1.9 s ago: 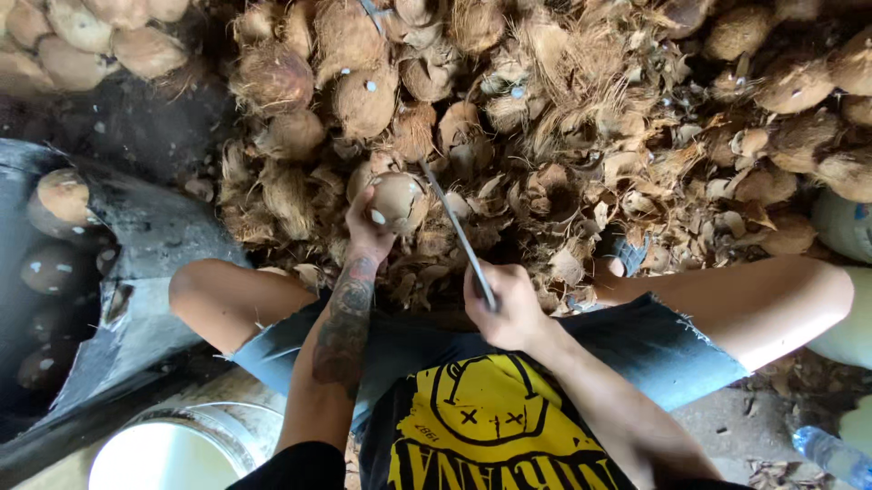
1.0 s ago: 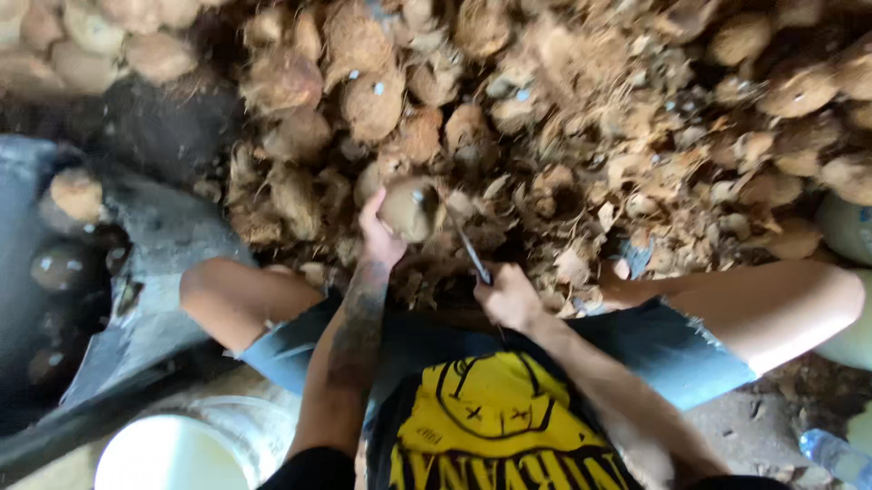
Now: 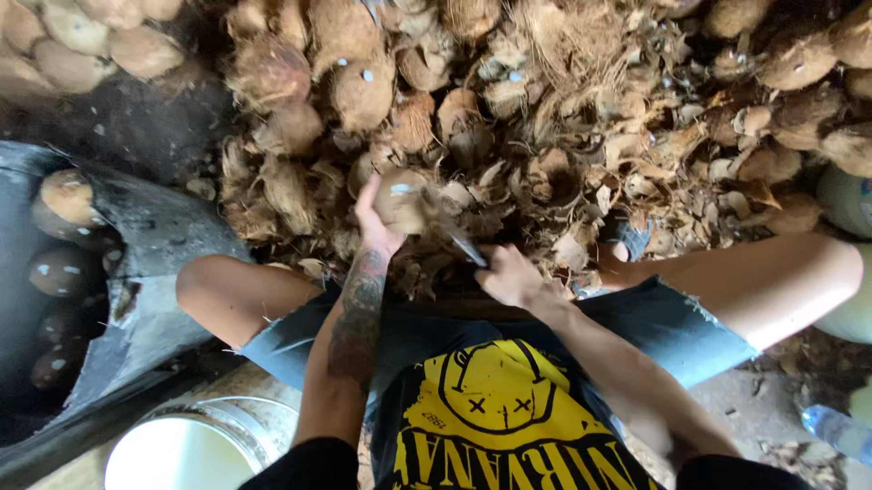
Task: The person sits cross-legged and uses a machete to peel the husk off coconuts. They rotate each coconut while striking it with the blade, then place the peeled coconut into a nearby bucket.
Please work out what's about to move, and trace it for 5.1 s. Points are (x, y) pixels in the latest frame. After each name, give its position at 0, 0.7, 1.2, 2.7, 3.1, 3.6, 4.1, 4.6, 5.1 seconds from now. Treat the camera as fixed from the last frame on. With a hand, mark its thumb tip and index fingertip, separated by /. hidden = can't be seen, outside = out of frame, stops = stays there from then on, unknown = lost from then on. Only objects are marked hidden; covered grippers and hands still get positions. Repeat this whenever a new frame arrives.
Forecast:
curved machete: (461, 241) (556, 230) (486, 211) (452, 223) (454, 237) (460, 251) (505, 272) (451, 230) (452, 230)
left hand: (381, 182)/(397, 183) (370, 181)/(386, 178) (369, 186)/(384, 177) (380, 190)/(390, 181) (389, 182)/(398, 180) (374, 182)/(381, 178) (376, 186)/(392, 186) (367, 184)/(382, 172) (375, 175)/(383, 172)
right hand: (479, 285)/(488, 285) (483, 305)/(490, 310) (491, 277)/(495, 285) (475, 294)/(485, 297) (473, 288)/(487, 295) (466, 300)/(472, 302) (468, 284)/(471, 284) (463, 300)/(470, 303) (470, 285)/(473, 289)

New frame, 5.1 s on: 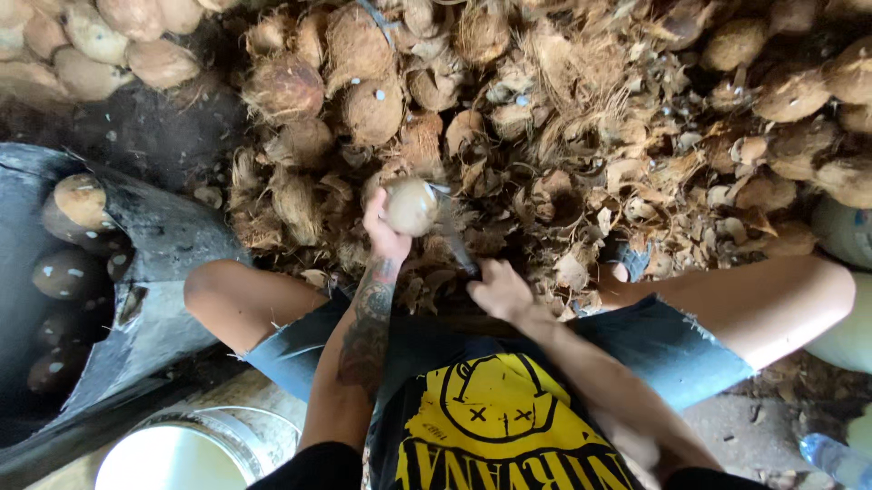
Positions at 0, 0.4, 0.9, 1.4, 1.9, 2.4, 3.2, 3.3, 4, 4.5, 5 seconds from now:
curved machete: (456, 245) (540, 282) (466, 278) (473, 275) (469, 287) (452, 285) (502, 199) (487, 190) hidden hidden hidden
small smooth coconut with white spots: (410, 207) (406, 197) (414, 204) (424, 228) (424, 218) (422, 214) (417, 207) (416, 210) (423, 203) (212, 225) (136, 337)
left hand: (383, 188)/(390, 186) (381, 198)/(381, 177) (389, 182)/(401, 189) (410, 204)/(423, 205) (409, 193)/(430, 203) (403, 192)/(425, 202) (390, 190)/(412, 192) (391, 190)/(413, 193) (404, 179)/(415, 178) (121, 306)/(116, 323) (139, 335)/(165, 341)
right hand: (472, 300)/(475, 305) (489, 314)/(488, 325) (472, 307)/(479, 310) (493, 309)/(496, 305) (493, 311)/(497, 299) (492, 308)/(485, 285) (500, 270)/(510, 252) (499, 260)/(513, 236) (409, 196)/(422, 170) (208, 253)/(190, 202) (107, 364)/(122, 327)

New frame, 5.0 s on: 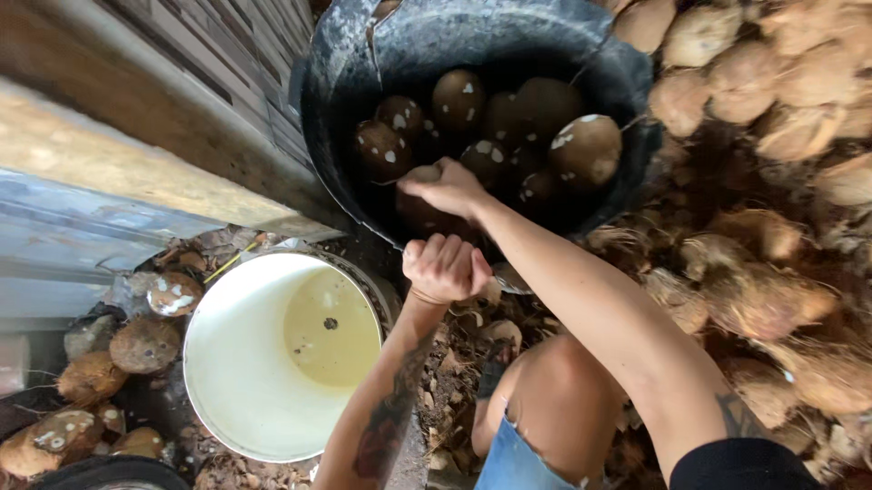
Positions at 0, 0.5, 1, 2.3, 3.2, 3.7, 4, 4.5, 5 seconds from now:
small smooth coconut with white spots: (429, 201) (446, 223) hidden hidden hidden hidden hidden hidden hidden
large fibrous coconut: (605, 313) (605, 313) (605, 313) (588, 298) outside outside outside outside outside
large black plastic tub: (470, 129) (462, 128) (426, 110) (491, 166) stops
left hand: (476, 259)/(463, 273) (470, 257)/(456, 271) (460, 241)/(442, 255) (624, 320)/(588, 269) (720, 479)/(720, 484) outside/(724, 479) outside/(694, 468) outside outside
right hand: (402, 194)/(428, 174) (411, 227)/(401, 196) (753, 424)/(746, 401) outside outside outside outside outside outside

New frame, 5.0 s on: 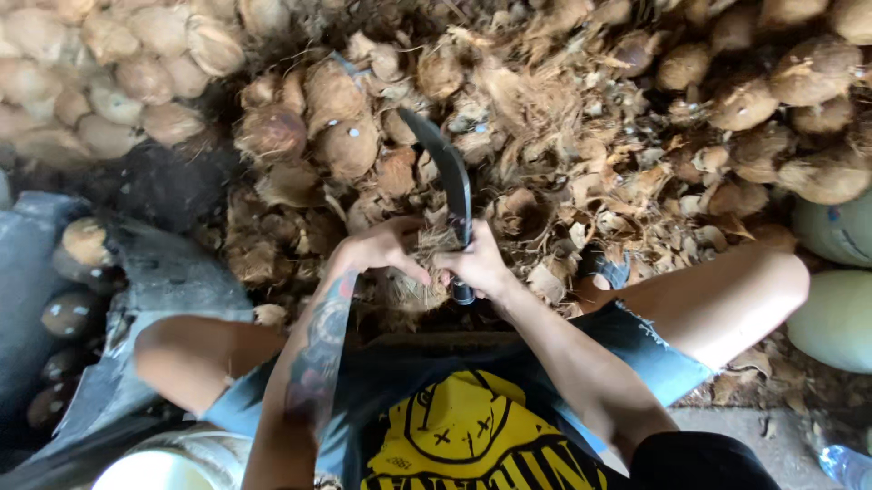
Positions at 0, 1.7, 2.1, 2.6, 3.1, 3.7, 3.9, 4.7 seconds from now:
curved machete: (451, 191) (589, 2) (512, 222) (441, 279) (436, 275) (424, 260) (407, 285) (422, 272)
large fibrous coconut: (413, 269) (398, 226) (382, 237) (385, 228) (384, 226) (390, 236) (393, 226) (393, 238)
tuft of coconut husk: (440, 245) (537, 17) hidden hidden hidden hidden hidden hidden
left hand: (443, 295)/(447, 238) (364, 240)/(373, 215) (348, 211)/(381, 202) (349, 222)/(373, 216) (349, 220)/(368, 213) (362, 217)/(377, 211) (362, 212)/(375, 207) (368, 211)/(380, 215)
right hand: (430, 266)/(433, 249) (557, 14)/outside (487, 239)/(494, 231) (449, 312)/(450, 316) (447, 326)/(453, 324) (440, 325)/(448, 331) (425, 344)/(439, 338) (442, 329)/(450, 330)

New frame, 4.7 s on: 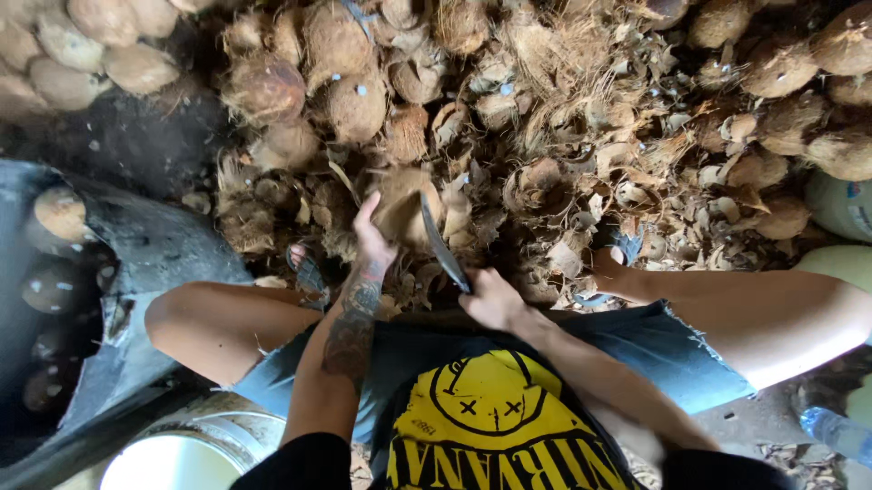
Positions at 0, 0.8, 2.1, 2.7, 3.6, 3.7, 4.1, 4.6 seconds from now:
curved machete: (440, 245) (424, 297) (444, 228) (422, 269) (471, 231) (461, 213) (474, 229) (447, 224)
large fibrous coconut: (407, 207) (403, 196) (417, 212) (413, 205) (408, 201) (406, 201) (412, 205) (393, 196)
left hand: (381, 179)/(391, 180) (374, 175)/(390, 172) (396, 196)/(397, 188) (380, 186)/(395, 193) (370, 182)/(394, 181) (363, 180)/(391, 177) (386, 183)/(395, 187) (361, 185)/(378, 177)
right hand: (462, 306)/(470, 306) (443, 314)/(449, 304) (464, 299)/(469, 299) (448, 317)/(462, 309) (483, 286)/(489, 287) (480, 287)/(483, 282) (480, 279)/(487, 284) (469, 288)/(472, 287)

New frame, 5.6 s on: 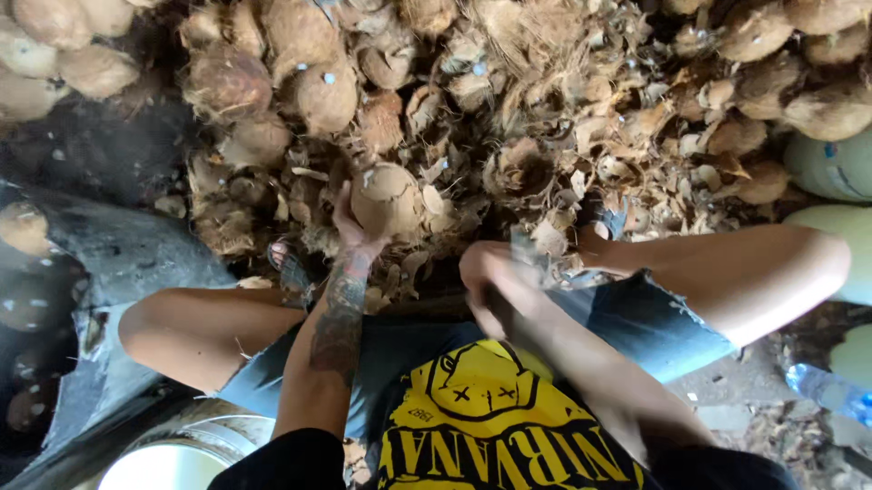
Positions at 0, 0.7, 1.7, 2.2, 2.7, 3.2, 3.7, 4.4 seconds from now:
curved machete: (529, 299) (591, 362) (487, 196) (458, 213) (441, 201) (442, 223) (462, 220) (446, 207)
right hand: (453, 276)/(466, 281) (470, 316)/(466, 306) (467, 284)/(474, 302) (465, 286)/(470, 283) (469, 278)/(470, 272) (456, 291)/(469, 302) (467, 279)/(474, 294) (462, 276)/(466, 282)

